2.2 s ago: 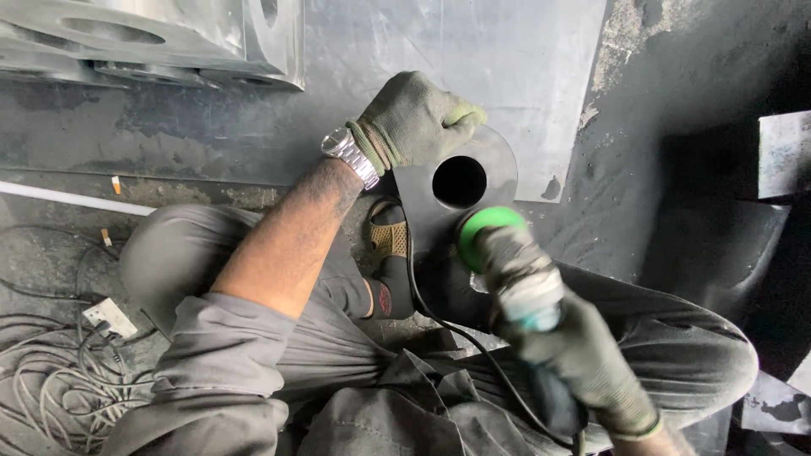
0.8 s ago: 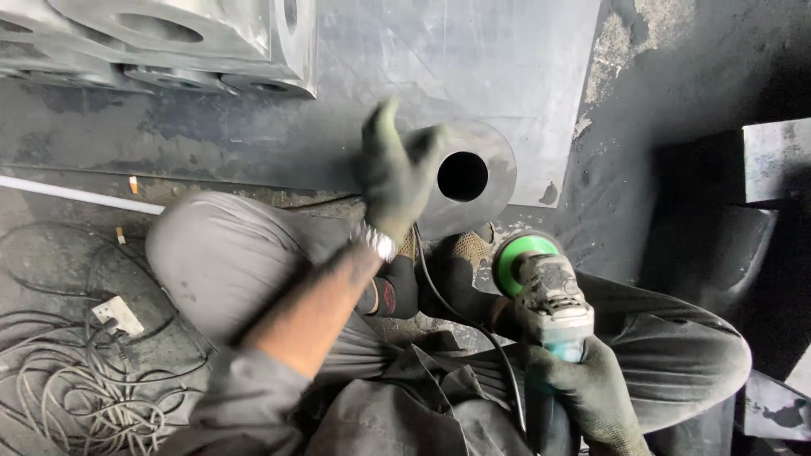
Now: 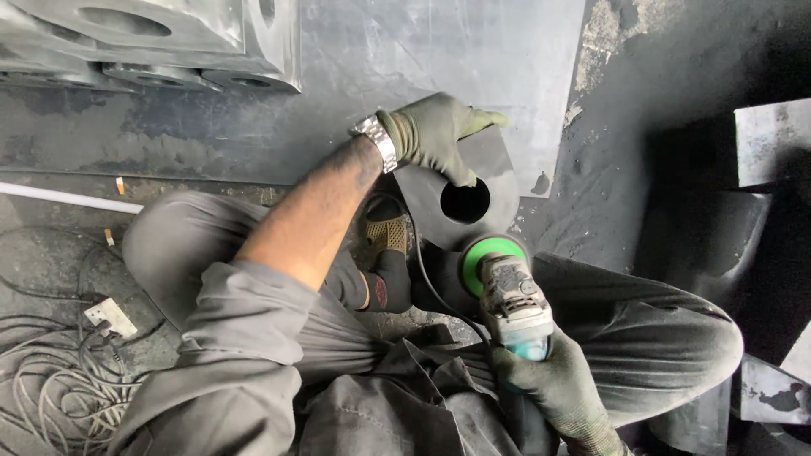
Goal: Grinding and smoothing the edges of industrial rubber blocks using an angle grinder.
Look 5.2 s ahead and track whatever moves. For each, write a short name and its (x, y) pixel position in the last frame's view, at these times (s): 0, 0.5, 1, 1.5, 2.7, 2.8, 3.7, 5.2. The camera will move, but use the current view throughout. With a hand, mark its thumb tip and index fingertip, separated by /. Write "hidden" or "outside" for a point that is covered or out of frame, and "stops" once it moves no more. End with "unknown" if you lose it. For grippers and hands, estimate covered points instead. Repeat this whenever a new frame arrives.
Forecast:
teal angle grinder with green disc: (521, 332) (532, 316) (539, 307) (540, 308) (552, 324) (549, 320) (507, 313) (543, 322)
left hand: (465, 185)/(501, 117) (470, 157)/(472, 139) stops
right hand: (497, 356)/(503, 324) (505, 349)/(509, 315) (513, 343)/(514, 310) (514, 341)/(517, 312) (533, 343)/(537, 329) (526, 342)/(531, 323) (493, 346)/(497, 302) (526, 351)/(528, 315)

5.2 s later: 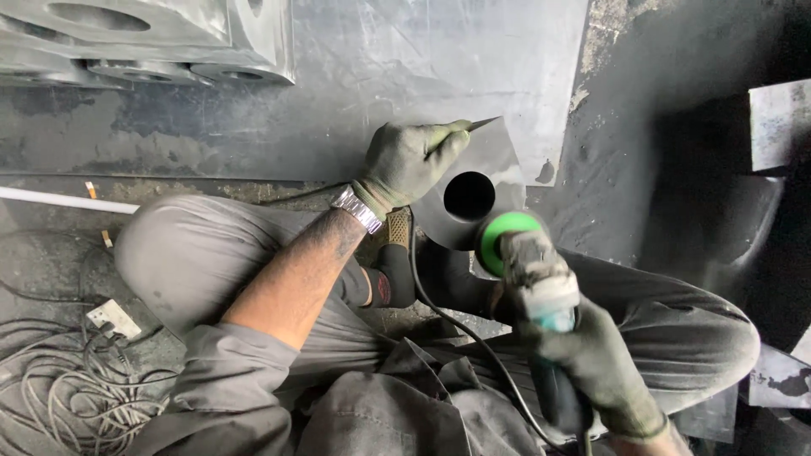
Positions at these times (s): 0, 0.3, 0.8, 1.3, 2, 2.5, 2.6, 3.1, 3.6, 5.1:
teal angle grinder with green disc: (547, 308) (566, 311) (552, 337) (504, 325) (521, 308) (534, 308) (527, 308) (546, 286) (551, 267) (517, 314)
D-shaped black rubber block with bore: (470, 191) (470, 191) (460, 186) (457, 166) (456, 164) (456, 166) (456, 166) (457, 168) (456, 167) (460, 161)
left hand: (465, 136)/(465, 124) (464, 137)/(464, 125) (442, 170)/(444, 117) (451, 144)/(482, 106) (451, 143)/(477, 107) (454, 141)/(476, 107) (460, 128)/(474, 107) (461, 109)/(469, 107) (461, 111)/(467, 108) (400, 86)/(410, 90)
right hand: (530, 338)/(532, 301) (550, 338)/(550, 303) (527, 356)/(529, 338) (478, 344)/(490, 304) (508, 330)/(509, 291) (524, 337)/(523, 291) (517, 340)/(513, 295) (529, 325)/(525, 286) (534, 310)/(528, 269) (493, 343)/(493, 304)

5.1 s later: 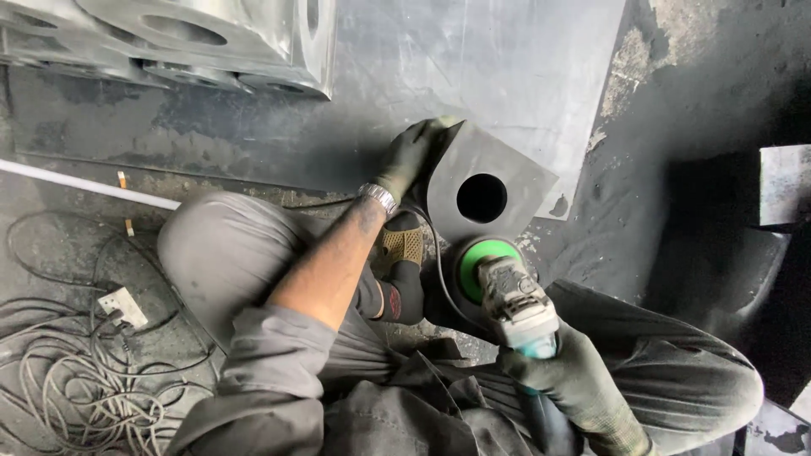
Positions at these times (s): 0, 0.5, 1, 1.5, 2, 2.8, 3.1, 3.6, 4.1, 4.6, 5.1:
teal angle grinder with green disc: (531, 338) (498, 261) (492, 293) (486, 288) (539, 325) (483, 294) (568, 329) (603, 316) (577, 307) (580, 311) (582, 313)
D-shaped black rubber block with bore: (484, 190) (468, 184) (468, 184) (468, 184) (468, 184) (468, 184) (468, 184) (468, 184) (467, 164) (428, 153) (388, 153)
left hand: (434, 117)/(440, 122) (326, 135)/(351, 129) (336, 135)/(362, 133) (340, 134)/(366, 131) (341, 130)/(368, 128) (332, 127)/(359, 122) (362, 167)/(382, 167) (541, 411)/(532, 357) (506, 215)/(473, 196) (429, 169)/(399, 132) (337, 147)/(326, 141)
right hand: (507, 365)/(507, 327) (482, 301)/(479, 265) (484, 316)/(484, 275) (471, 322)/(470, 283) (519, 351)/(521, 317) (487, 328)/(475, 289) (546, 361)/(547, 332) (624, 308)/(592, 289) (596, 299)/(567, 289) (599, 300)/(569, 296) (595, 303)/(565, 297)

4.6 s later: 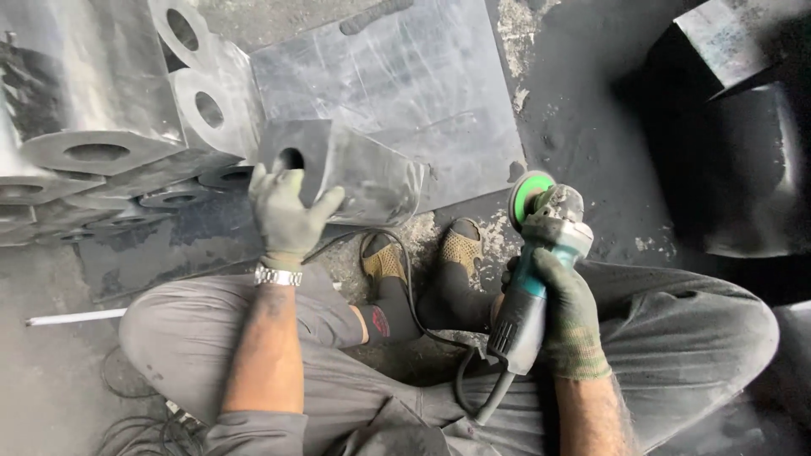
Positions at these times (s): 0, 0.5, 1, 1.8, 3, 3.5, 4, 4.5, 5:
teal angle grinder with green disc: (535, 271) (536, 275) (514, 272) (408, 211) (302, 128) (385, 110) (518, 136) (466, 216) (466, 277)
D-shaped black rubber block with bore: (345, 175) (329, 187) (343, 188) (425, 166) (457, 178) (433, 173) (426, 170) stops
left hand: (342, 187)/(308, 167) (272, 197)/(270, 195) (274, 213)/(280, 210) (387, 201)/(376, 210) (394, 215)/(384, 198) (400, 206)/(388, 190) (394, 208)/(382, 195) (501, 278)/(484, 260) (480, 303)/(526, 311)
right hand: (546, 254)/(523, 259) (538, 257)/(517, 262) (529, 257)/(512, 263) (458, 250)/(459, 246) (345, 205)/(366, 192) (432, 178)/(442, 175) (561, 152)/(553, 158) (537, 200)/(524, 197) (591, 256)/(517, 234)

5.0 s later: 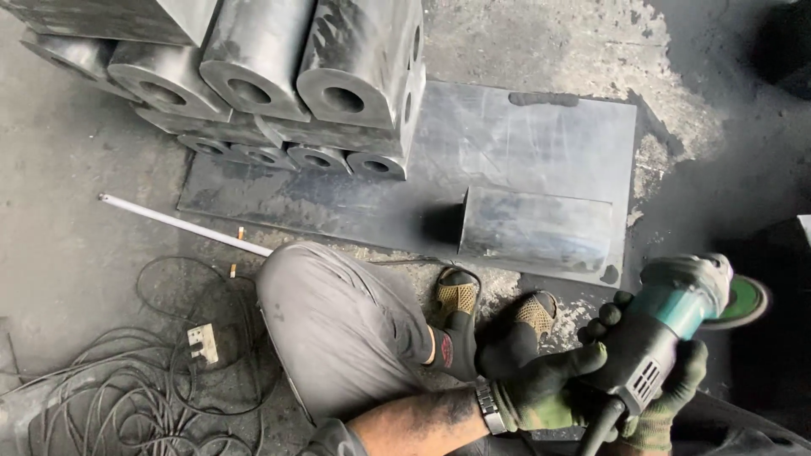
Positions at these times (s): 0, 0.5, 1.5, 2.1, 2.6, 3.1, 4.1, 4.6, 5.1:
teal angle grinder with green disc: (665, 319) (729, 227) (626, 191) (691, 291) stops
D-shaped black rubber block with bore: (536, 232) (536, 232) (510, 227) (534, 226) (516, 205) (431, 143) outside outside outside
left hand: (588, 355)/(622, 379) (493, 236)/(491, 235) (467, 213)/(459, 213) (480, 213)/(478, 212) (450, 182)/(425, 150) (266, 125)/(281, 106) outside outside (443, 249)/(441, 238)
right hand: (706, 349)/(625, 309) (689, 243)/(683, 242) (587, 223)/(608, 225) (576, 235)/(573, 240) unknown

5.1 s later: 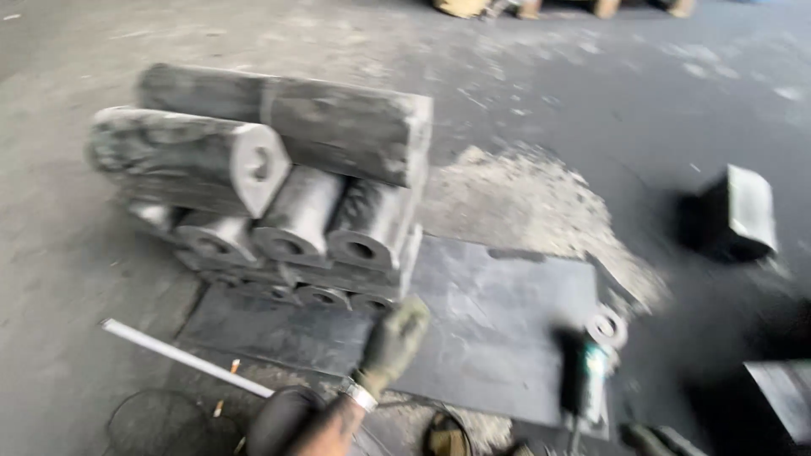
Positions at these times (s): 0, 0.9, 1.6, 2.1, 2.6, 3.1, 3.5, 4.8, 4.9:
D-shaped black rubber block with bore: hidden outside outside outside outside outside outside (670, 431) (657, 405)
left hand: (419, 314)/(418, 308) outside (633, 453)/(631, 451) (592, 436)/(592, 438) (553, 396)/(547, 403) (521, 396)/(527, 405) (509, 418)/(516, 426) (539, 445)/(535, 414) (549, 449)/(534, 387)

